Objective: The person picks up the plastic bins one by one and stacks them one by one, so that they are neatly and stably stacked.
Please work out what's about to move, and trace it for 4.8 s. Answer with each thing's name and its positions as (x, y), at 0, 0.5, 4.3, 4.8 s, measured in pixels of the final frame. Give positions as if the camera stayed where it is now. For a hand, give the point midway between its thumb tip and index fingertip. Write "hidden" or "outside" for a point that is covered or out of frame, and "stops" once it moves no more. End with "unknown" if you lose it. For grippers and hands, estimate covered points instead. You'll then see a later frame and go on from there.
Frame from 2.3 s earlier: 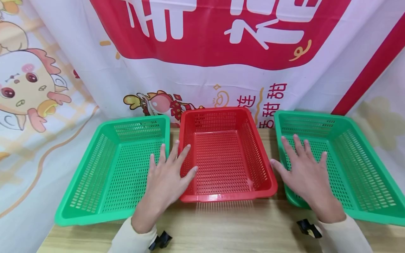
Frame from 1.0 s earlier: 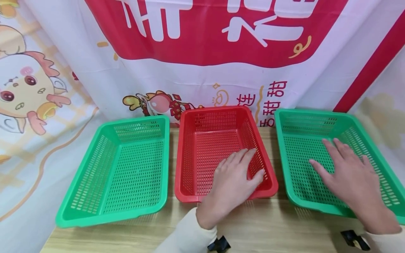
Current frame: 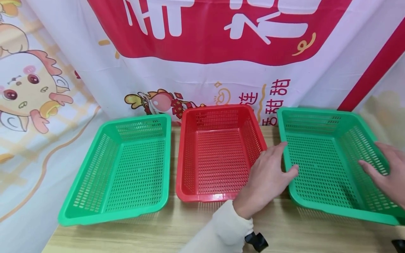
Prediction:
green plastic basket: (340, 163) (340, 163) (333, 147) (319, 142)
left hand: (288, 151) (291, 153) (285, 146) (273, 142)

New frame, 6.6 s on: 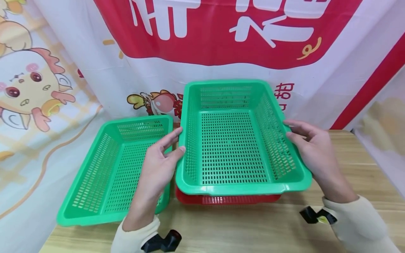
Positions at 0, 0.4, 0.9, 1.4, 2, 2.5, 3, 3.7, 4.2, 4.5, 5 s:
green plastic basket: (235, 137) (229, 143) (230, 144) (229, 146) (229, 146) (229, 147) stops
left hand: (181, 136) (179, 142) (178, 143) (178, 144) (178, 145) (179, 146) (180, 146) (180, 148) (179, 151) (178, 152) (179, 156)
right hand: (283, 126) (272, 131) (272, 131) (269, 133) (269, 133) (269, 135) (269, 136) (268, 137) (267, 138) (266, 139) (267, 142)

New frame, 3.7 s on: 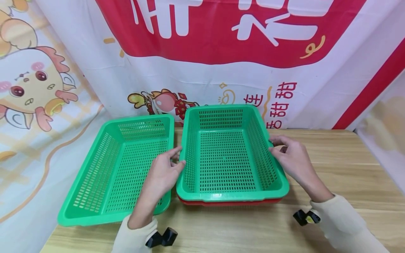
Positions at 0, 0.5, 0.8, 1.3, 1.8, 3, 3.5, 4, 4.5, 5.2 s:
green plastic basket: (228, 153) (228, 154) (227, 154) (228, 154) (228, 154) (238, 154) stops
red plastic basket: (228, 204) (228, 204) (228, 204) (228, 204) (228, 205) (238, 205) stops
left hand: (181, 153) (181, 156) (180, 156) (180, 160) (181, 160) (193, 158) (195, 157) (195, 157) (188, 156) (164, 159)
right hand: (266, 142) (265, 143) (264, 144) (265, 146) (264, 148) (275, 149) (278, 149) (279, 148) (274, 148) (239, 151)

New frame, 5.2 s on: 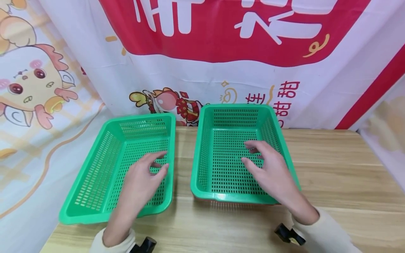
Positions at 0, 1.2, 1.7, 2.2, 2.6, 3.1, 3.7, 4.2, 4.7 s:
left hand: (165, 158) (112, 164) (93, 160) (83, 158) (86, 162) (85, 164) (83, 164) (84, 164) (83, 161)
right hand: (240, 151) (180, 156) (167, 150) (161, 150) (161, 153) stops

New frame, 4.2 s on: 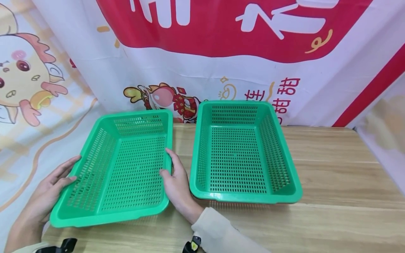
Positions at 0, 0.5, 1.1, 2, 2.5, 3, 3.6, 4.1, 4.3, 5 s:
green plastic basket: (122, 167) (120, 164) (117, 159) (125, 150) (132, 148) (144, 144) (165, 140) (192, 137) (201, 136) (221, 136)
left hand: (76, 163) (74, 160) (66, 155) (66, 146) (70, 142) (80, 137) (102, 131) (134, 126) (143, 125) (164, 127)
right hand: (161, 156) (161, 153) (160, 148) (174, 136) (183, 134) (194, 130) (218, 125) (244, 123) (252, 122) (272, 124)

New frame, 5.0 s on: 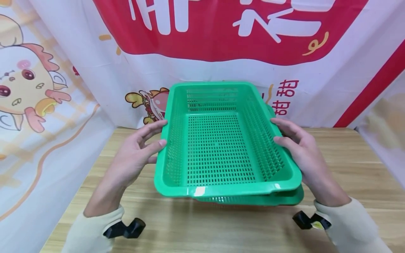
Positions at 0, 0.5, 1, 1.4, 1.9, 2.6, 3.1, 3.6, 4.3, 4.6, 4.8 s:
green plastic basket: (221, 138) (231, 138) (238, 138) (240, 139) (240, 141) (241, 144) (241, 146) (241, 148) stops
left hand: (164, 130) (176, 130) (184, 131) (186, 133) (189, 137) (191, 140) (193, 142) (195, 144) stops
right hand: (271, 125) (280, 128) (286, 130) (288, 132) (287, 133) (284, 136) (283, 139) (283, 142) (282, 146) stops

